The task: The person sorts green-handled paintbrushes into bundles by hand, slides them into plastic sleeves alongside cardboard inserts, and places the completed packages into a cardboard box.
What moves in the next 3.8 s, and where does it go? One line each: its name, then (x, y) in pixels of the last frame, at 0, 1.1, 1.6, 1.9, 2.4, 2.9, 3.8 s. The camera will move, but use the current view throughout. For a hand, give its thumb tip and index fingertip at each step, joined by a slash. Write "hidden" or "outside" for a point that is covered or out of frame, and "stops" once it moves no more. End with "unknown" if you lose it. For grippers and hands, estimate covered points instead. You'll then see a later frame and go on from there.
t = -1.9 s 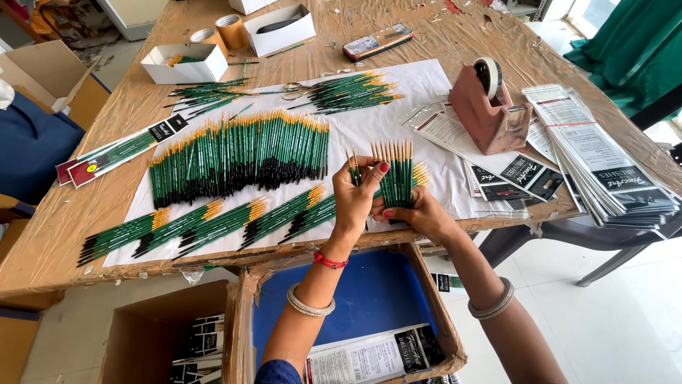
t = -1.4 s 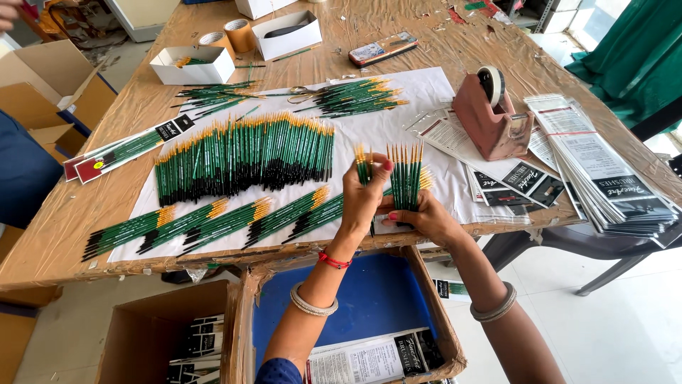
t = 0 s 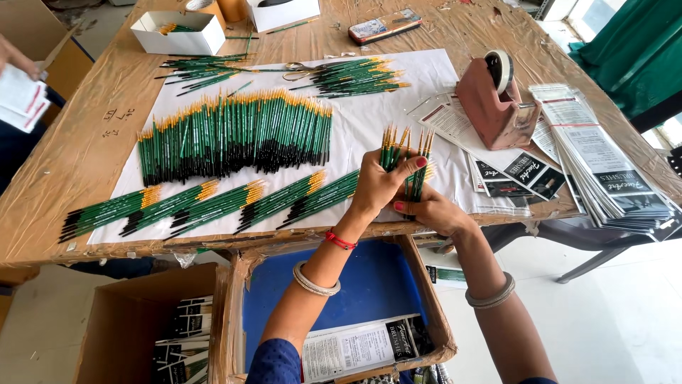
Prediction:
bundle of green paintbrushes: (407, 169) (334, 212) (393, 277) (464, 186) (355, 334) (377, 330) (632, 334)
left hand: (422, 162)/(416, 159) (360, 205)/(365, 228) (404, 309)/(434, 315) (355, 328)/(359, 327) outside/(316, 343) (312, 347)/(312, 319) (614, 200)/(591, 199)
right hand: (398, 207)/(389, 199) (393, 204)/(364, 198) outside/(377, 347) (482, 150)/(477, 168) (350, 342)/(335, 317) (380, 331)/(369, 314) (621, 301)/(594, 291)

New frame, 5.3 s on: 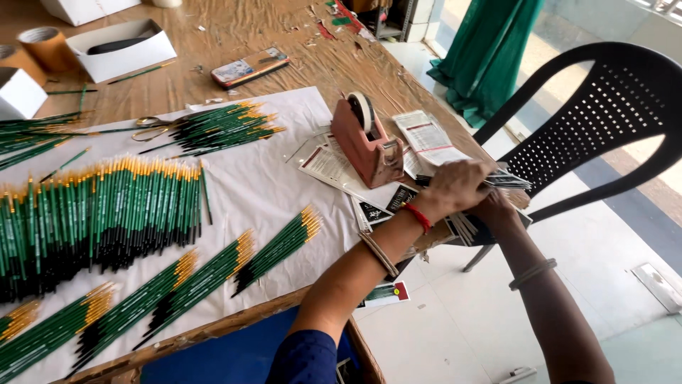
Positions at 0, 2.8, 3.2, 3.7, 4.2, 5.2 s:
bundle of green paintbrushes: hidden hidden (375, 353) outside (329, 367) outside
plastic sleeve with printed insert: hidden (374, 253) (310, 379) outside outside outside
left hand: (492, 186)/(500, 165) outside outside outside outside outside
right hand: (454, 193)/(454, 182) (396, 264)/(390, 253) outside/(330, 364) outside (282, 366)/(286, 354) outside

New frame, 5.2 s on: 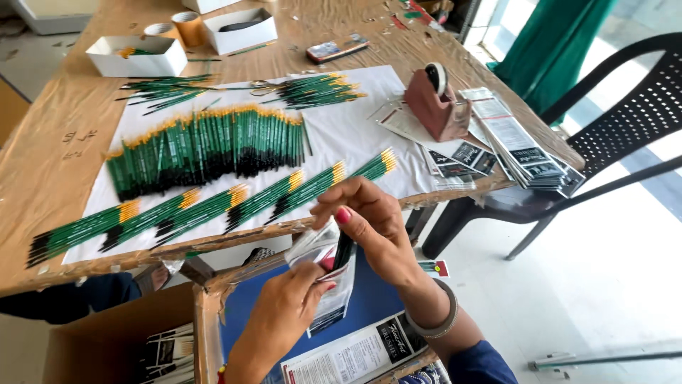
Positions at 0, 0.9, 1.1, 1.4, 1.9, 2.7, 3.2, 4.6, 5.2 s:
bundle of green paintbrushes: (370, 171) (370, 171) (370, 171) (370, 171) (370, 171) (370, 171) (360, 177) (303, 230) hidden
plastic sleeve with printed insert: (328, 283) (324, 279) (316, 270) (360, 287) (355, 342) stops
plastic sleeve with printed insert: hidden hidden hidden (205, 254) (313, 294) (324, 293) (296, 302) (290, 278) (291, 282)
left hand: (331, 285)/(322, 273) (294, 280)/(274, 233) (279, 272)/(261, 214) (243, 258)/(214, 206) (341, 280)/(336, 255) (336, 320)/(333, 310) (312, 330)/(309, 318) (310, 281)/(305, 265) (289, 302)/(273, 303)
right hand: (338, 212)/(323, 202) (350, 288)/(344, 272) (352, 281)/(348, 270) (386, 277)/(380, 264) (354, 296)/(351, 245) (483, 254)/(477, 238) (362, 188)/(356, 166) (291, 221)/(292, 224) (351, 298)/(345, 282)

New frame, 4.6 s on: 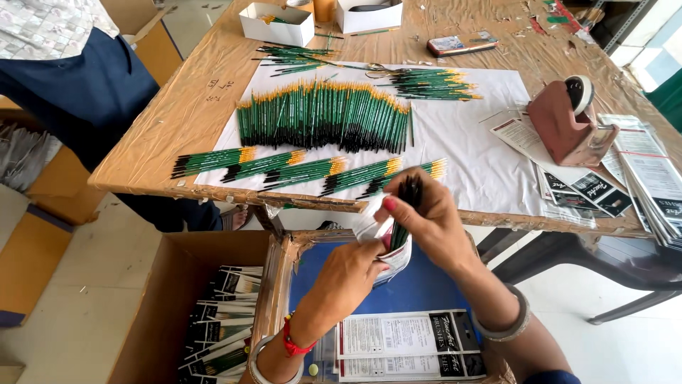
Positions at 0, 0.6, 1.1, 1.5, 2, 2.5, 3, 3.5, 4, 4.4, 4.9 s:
bundle of green paintbrushes: (403, 177) (403, 177) (403, 177) (403, 177) (403, 177) (387, 187) (388, 185) (480, 192) (403, 209) hidden hidden
plastic sleeve with printed insert: (388, 251) (384, 255) (389, 299) (389, 299) (389, 299) (389, 299) (389, 299) (389, 299) (389, 299) (389, 299) hidden
plastic sleeve with printed insert: hidden (354, 219) (336, 250) (403, 291) (368, 311) (371, 315) (373, 307) (384, 276) (378, 275) (393, 246) (397, 337)
plastic sleeve with printed insert: hidden hidden hidden hidden hidden hidden hidden hidden hidden (373, 205) (339, 216)
left hand: (388, 263)/(387, 247) (372, 275)/(358, 270) (364, 281)/(363, 256) (401, 308)/(397, 288) (339, 280)/(322, 284) (346, 292)/(337, 292) (347, 284)/(343, 281) (373, 267)/(372, 244) (385, 257)/(382, 245) (382, 246)/(373, 242) (347, 243)/(349, 207)
right hand: (394, 200)/(392, 204) (418, 294)/(415, 278) (402, 299)/(395, 271) (412, 262)/(412, 277) (421, 340)/(414, 322) (397, 200)/(405, 176) (407, 193)/(409, 187) (485, 200)/(463, 221) (401, 191)/(392, 191) (391, 272)/(401, 243) (412, 302)/(406, 275)

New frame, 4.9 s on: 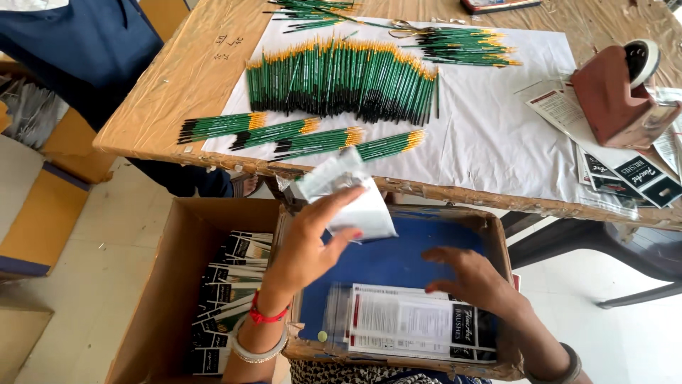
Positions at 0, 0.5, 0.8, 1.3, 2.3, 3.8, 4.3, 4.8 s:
bundle of green paintbrushes: (382, 147) (382, 147) (358, 150) (492, 112) hidden hidden hidden hidden
plastic sleeve with printed insert: (350, 201) (392, 266) (395, 266) (383, 247) (405, 252) hidden (454, 329) (454, 329)
left hand: (358, 230)/(362, 190) (398, 284)/(396, 270) (394, 280)/(394, 272) (386, 270)/(386, 264) (421, 251)/(418, 233) unknown
right hand: (426, 288)/(421, 259) (398, 232)/(395, 244) (374, 167)/(375, 135) (473, 135)/(476, 140) (433, 199)/(421, 187) unknown

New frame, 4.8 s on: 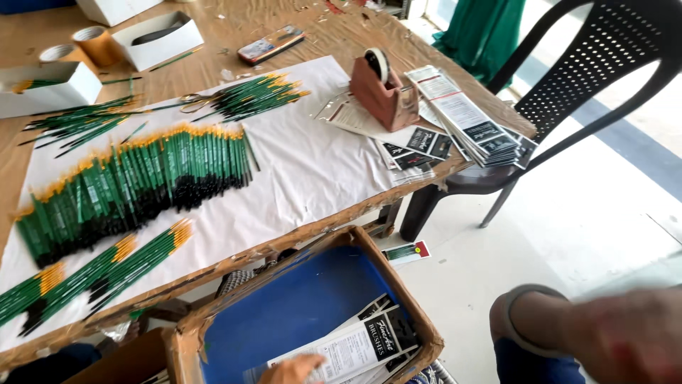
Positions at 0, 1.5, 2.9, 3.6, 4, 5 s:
bunch of plastic sleeves with inserts: hidden (462, 119) (450, 219) (249, 363) outside (287, 383)
right hand: (638, 303)/(649, 248) (505, 133)/(502, 132) (517, 184)/(503, 157) outside/(308, 361) (279, 379)/(278, 352) (181, 265)/(165, 233)

